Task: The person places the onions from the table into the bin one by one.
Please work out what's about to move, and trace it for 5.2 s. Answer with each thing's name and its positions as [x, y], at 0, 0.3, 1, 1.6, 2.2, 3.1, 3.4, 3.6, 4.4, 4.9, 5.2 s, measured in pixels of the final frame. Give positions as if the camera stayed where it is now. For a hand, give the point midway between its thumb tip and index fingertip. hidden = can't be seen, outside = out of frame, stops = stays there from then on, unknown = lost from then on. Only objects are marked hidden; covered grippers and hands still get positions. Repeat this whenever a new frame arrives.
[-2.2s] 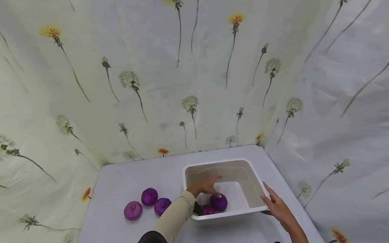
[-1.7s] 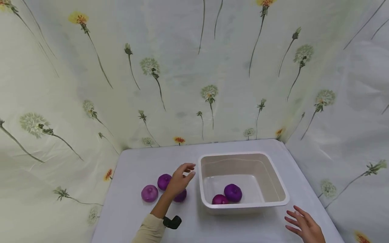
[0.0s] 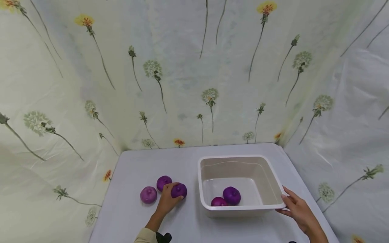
dark purple onion: [179, 192] [178, 179] [195, 161] [220, 161] [232, 169] [231, 179] [232, 181] [232, 181] [231, 185] stops
left hand: [189, 188] [189, 176] [203, 159] [228, 159] [241, 167] [240, 179] [242, 180] [242, 180] [239, 183] stops

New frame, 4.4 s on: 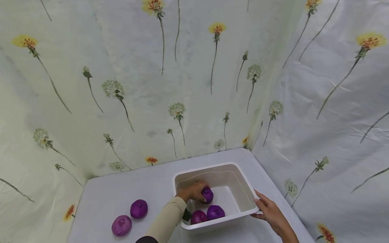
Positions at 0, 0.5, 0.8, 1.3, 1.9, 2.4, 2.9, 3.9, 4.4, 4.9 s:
light purple onion: [122, 225] [122, 225] [122, 225] [122, 225] [122, 225] [122, 225] [120, 222] [119, 225] [115, 209] [137, 185]
left hand: [214, 192] [213, 194] [212, 193] [218, 183] [185, 177] [142, 197] [132, 214] [132, 216] [130, 201] [151, 179]

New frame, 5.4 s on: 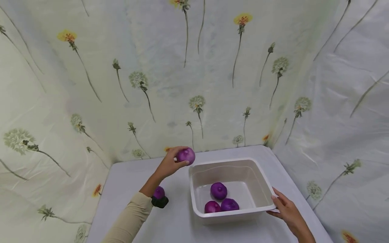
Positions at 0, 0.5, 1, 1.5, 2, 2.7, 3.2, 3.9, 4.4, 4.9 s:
light purple onion: [186, 157] [211, 160] [228, 167] [232, 173] [235, 178] [232, 186] [230, 190] stops
left hand: [197, 154] [221, 158] [238, 166] [242, 171] [244, 176] [241, 184] [239, 189] [236, 181] [207, 165] [166, 184]

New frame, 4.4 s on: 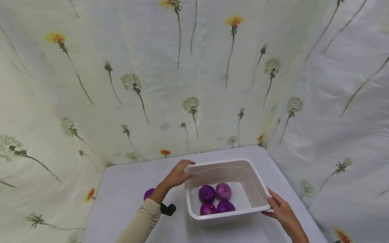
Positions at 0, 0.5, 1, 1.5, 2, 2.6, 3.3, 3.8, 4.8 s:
dark purple onion: [150, 195] [150, 195] [153, 198] [154, 195] [165, 169] [209, 165] [226, 170] [233, 176] [237, 187]
left hand: [201, 167] [161, 187] [165, 193] [166, 190] [177, 166] [219, 162] [235, 167] [242, 173] [245, 185]

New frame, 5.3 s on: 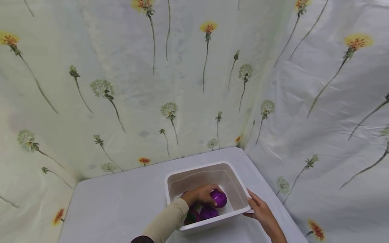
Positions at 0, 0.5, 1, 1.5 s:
left hand: [225, 196] [223, 201] [222, 202] [218, 193]

